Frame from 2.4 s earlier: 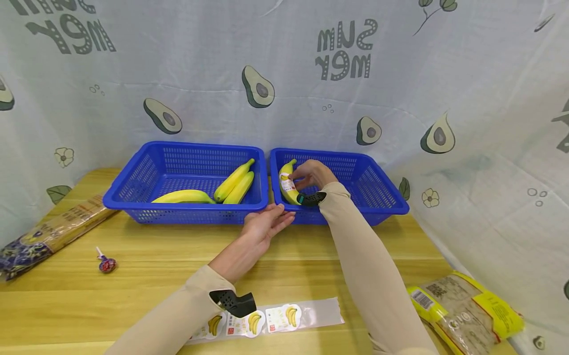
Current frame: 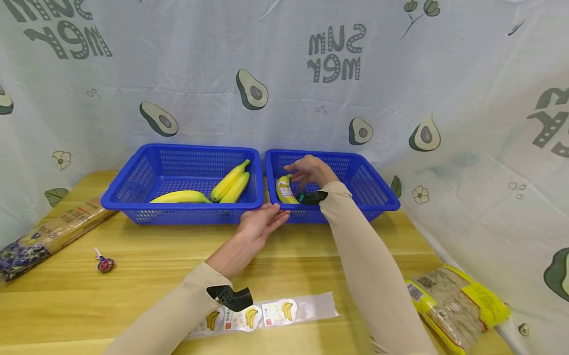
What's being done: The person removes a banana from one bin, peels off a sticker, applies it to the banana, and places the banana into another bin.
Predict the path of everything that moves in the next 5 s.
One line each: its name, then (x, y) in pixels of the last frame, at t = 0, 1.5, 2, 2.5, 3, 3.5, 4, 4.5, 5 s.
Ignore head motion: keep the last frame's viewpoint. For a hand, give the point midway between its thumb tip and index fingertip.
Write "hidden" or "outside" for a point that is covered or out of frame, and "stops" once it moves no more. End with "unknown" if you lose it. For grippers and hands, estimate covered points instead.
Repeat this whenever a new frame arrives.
left hand: (288, 205) (234, 217) (191, 216) (130, 210) (116, 200) stops
right hand: (298, 170) (262, 152) (249, 155) (240, 159) (234, 163) (221, 165) (208, 171) (201, 174) (195, 179)

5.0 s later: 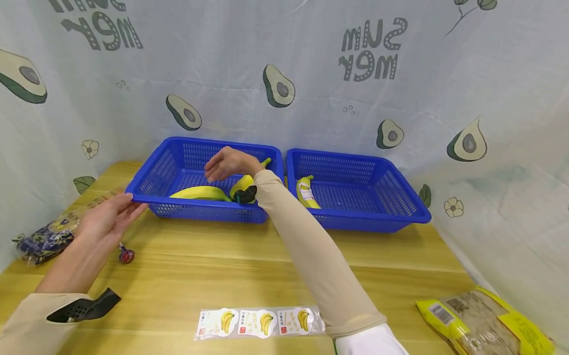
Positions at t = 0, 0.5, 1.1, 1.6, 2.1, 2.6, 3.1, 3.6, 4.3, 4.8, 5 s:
long yellow banana: (201, 192) (201, 192) (200, 192) (199, 191) (193, 182) (184, 158) (191, 141) (221, 158) (254, 205) (275, 228) (279, 237)
left hand: (140, 189) (142, 190) (137, 190) (137, 189) (136, 189) (136, 189) (133, 192) (143, 202) (215, 223) (243, 238) (251, 250)
right hand: (215, 176) (214, 180) (215, 188) (216, 188) (214, 176) (208, 151) (226, 135) (259, 154) (292, 202) (312, 230) (317, 241)

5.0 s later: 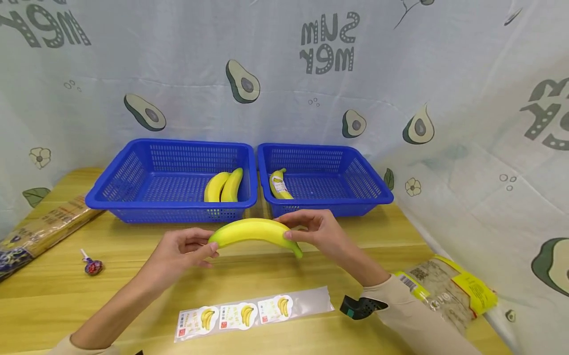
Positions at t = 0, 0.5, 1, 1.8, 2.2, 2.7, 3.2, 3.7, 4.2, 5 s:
long yellow banana: (254, 229) (265, 241) (262, 246) (263, 246) (263, 246) (263, 245) (258, 245) stops
white banana sticker: (276, 309) (276, 309) (276, 309) (276, 309) (276, 309) (276, 309) (276, 309) (273, 308) (273, 301) (277, 280)
sticker backing strip: (257, 313) (257, 313) (257, 313) (257, 313) (257, 313) (257, 313) (257, 313) (254, 311) (255, 306) (259, 290)
left hand: (227, 244) (238, 254) (238, 262) (237, 262) (236, 254) (260, 270) (274, 312) (269, 309) (265, 314) (271, 296)
right hand: (291, 228) (297, 240) (293, 245) (291, 245) (293, 246) (292, 245) (292, 245) (292, 245) (291, 245) (282, 259)

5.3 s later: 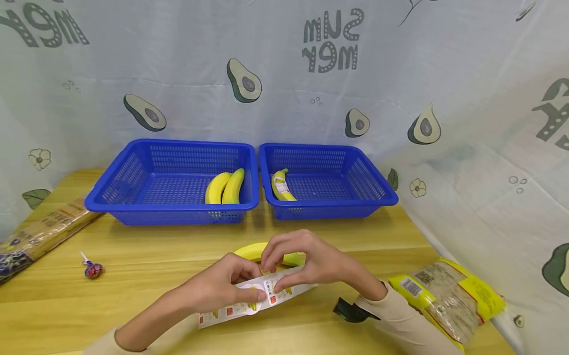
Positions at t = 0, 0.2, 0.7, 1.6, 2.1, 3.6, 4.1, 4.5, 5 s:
white banana sticker: (278, 288) (279, 288) (278, 282) (280, 290) (276, 293) (281, 288) (278, 286) (271, 261) (269, 250)
sticker backing strip: (260, 294) (260, 293) (260, 291) (261, 293) (259, 298) (259, 313) stops
left hand: (275, 300) (274, 297) (275, 294) (272, 297) (273, 302) (272, 307) (273, 292) (266, 272) (264, 261)
right hand: (278, 284) (277, 287) (275, 288) (279, 285) (278, 284) (274, 280) (273, 276) (283, 251) (288, 243)

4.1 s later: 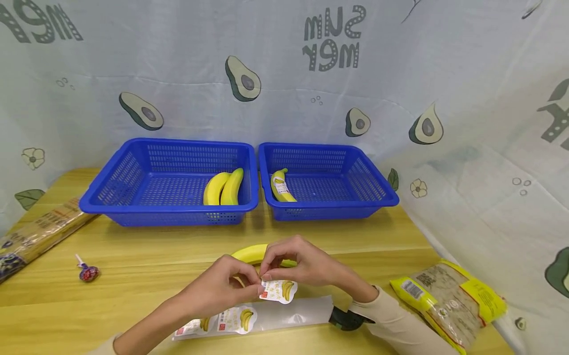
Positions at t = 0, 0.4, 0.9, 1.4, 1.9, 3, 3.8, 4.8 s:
white banana sticker: (278, 290) (271, 264) (269, 253) (267, 248) stops
left hand: (273, 296) (266, 275) (264, 264) (260, 258) (261, 251) (262, 253) stops
right hand: (273, 279) (283, 253) (288, 245) (287, 242) (285, 242) (282, 243) (280, 254) (280, 250)

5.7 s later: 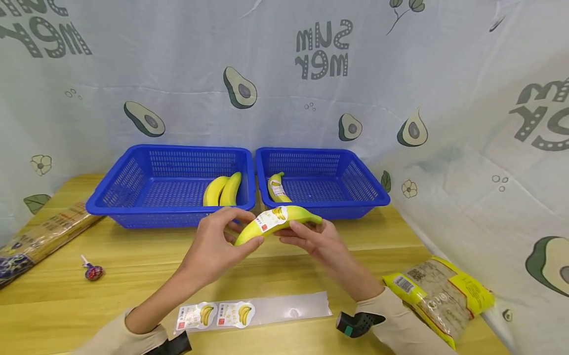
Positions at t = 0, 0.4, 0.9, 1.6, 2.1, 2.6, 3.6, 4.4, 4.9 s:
long yellow banana: (274, 219) (274, 220) (275, 222) (290, 215) (294, 206) (296, 198) (292, 175) (289, 181) (291, 185)
white banana sticker: (272, 218) (272, 220) (276, 222) (293, 210) (296, 202) (297, 194) (292, 170) (289, 178) (291, 183)
left hand: (268, 232) (274, 238) (280, 241) (274, 221) (273, 210) (276, 205) stops
right hand: (298, 221) (296, 221) (295, 221) (312, 209) (314, 201) (313, 192) (306, 167) (300, 177) (305, 184)

